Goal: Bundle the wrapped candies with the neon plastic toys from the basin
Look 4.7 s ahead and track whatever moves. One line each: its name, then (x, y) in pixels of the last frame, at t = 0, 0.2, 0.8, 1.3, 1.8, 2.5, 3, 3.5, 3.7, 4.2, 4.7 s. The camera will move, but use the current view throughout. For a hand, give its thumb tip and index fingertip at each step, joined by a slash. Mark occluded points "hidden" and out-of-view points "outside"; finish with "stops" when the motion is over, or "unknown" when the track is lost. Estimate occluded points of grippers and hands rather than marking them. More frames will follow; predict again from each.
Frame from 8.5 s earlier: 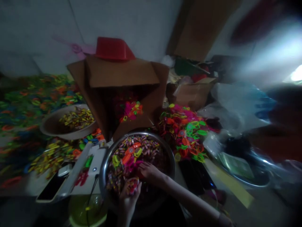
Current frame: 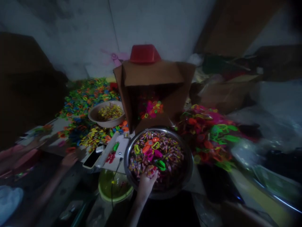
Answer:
handful of wrapped candies: (151, 172) (149, 170) (150, 171) (153, 175) (157, 180) (154, 174) (147, 167) (149, 170) (152, 171) (150, 175) (152, 175)
green plastic toy: (161, 165) (161, 165) (164, 163) (164, 166) (166, 172) (203, 137) hidden hidden hidden hidden hidden
magenta plastic toy: hidden hidden (161, 170) (161, 170) (161, 170) (161, 170) (161, 170) (162, 163) (162, 166) (168, 165) (163, 165)
left hand: (157, 171)/(156, 169) (155, 169)/(153, 166) (156, 170)/(154, 166) (158, 172)/(157, 169) (155, 178)/(160, 172) (161, 173)/(158, 172) (154, 166)/(152, 165) (156, 169)/(155, 167) (158, 171)/(158, 169) stops

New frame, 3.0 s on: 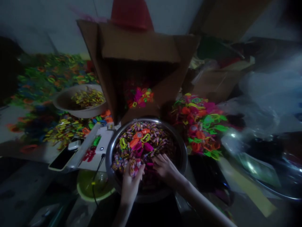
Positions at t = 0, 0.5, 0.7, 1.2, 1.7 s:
handful of wrapped candies: (134, 167) (137, 171) (140, 172) (138, 176) (140, 176)
magenta plastic toy: (150, 166) (153, 161) (153, 165) (160, 163) (155, 163)
left hand: (142, 165)/(140, 164) (146, 169)/(144, 166) (148, 171)/(147, 168) (146, 172)/(146, 174) (148, 173)/(147, 171)
right hand: (152, 169)/(153, 169) (159, 163)/(152, 157) (153, 170)/(149, 162) (156, 166)/(154, 159) (152, 173)/(145, 162)

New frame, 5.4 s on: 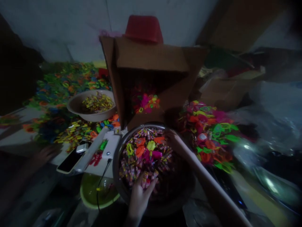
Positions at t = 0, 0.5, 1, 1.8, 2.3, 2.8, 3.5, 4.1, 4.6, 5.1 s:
handful of wrapped candies: (148, 180) (150, 185) (148, 187) (152, 190) (148, 180) (150, 181) (153, 183) (153, 185) (156, 197) (153, 185)
orange plastic toy: (159, 139) (168, 176) (170, 184) (171, 181) hidden hidden hidden hidden hidden hidden
magenta plastic toy: (157, 154) (157, 154) (157, 154) (157, 154) (157, 154) (165, 157) (166, 182) (167, 185) (171, 191) hidden
left hand: (155, 179)/(153, 177) (162, 182)/(159, 188) (162, 187)/(161, 184) (165, 194)/(163, 190) (155, 180)/(152, 173) unknown
right hand: (161, 143)/(159, 139) (165, 184)/(165, 182) (164, 191)/(164, 185) (168, 195)/(168, 187) (184, 145)/(185, 137) (166, 159)/(166, 156) (161, 190)/(159, 178) (161, 192)/(160, 183) (166, 203)/(166, 196) (208, 147)/(208, 141)

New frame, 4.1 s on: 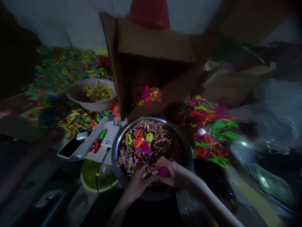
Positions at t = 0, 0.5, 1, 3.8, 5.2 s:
handful of wrapped candies: (150, 172) (152, 182) (150, 172) (133, 169) (130, 189)
magenta plastic toy: (163, 172) (166, 178) hidden hidden hidden
yellow plastic toy: (150, 137) (150, 137) (150, 137) (156, 161) (154, 187)
left hand: (156, 174)/(156, 171) (161, 187)/(161, 182) (156, 171)/(156, 176) (148, 166)/(140, 153) (150, 188)/(141, 170)
right hand: (156, 178)/(156, 170) (161, 188)/(161, 182) (206, 140)/(206, 135) (181, 169)/(184, 173) (168, 189)/(169, 182)

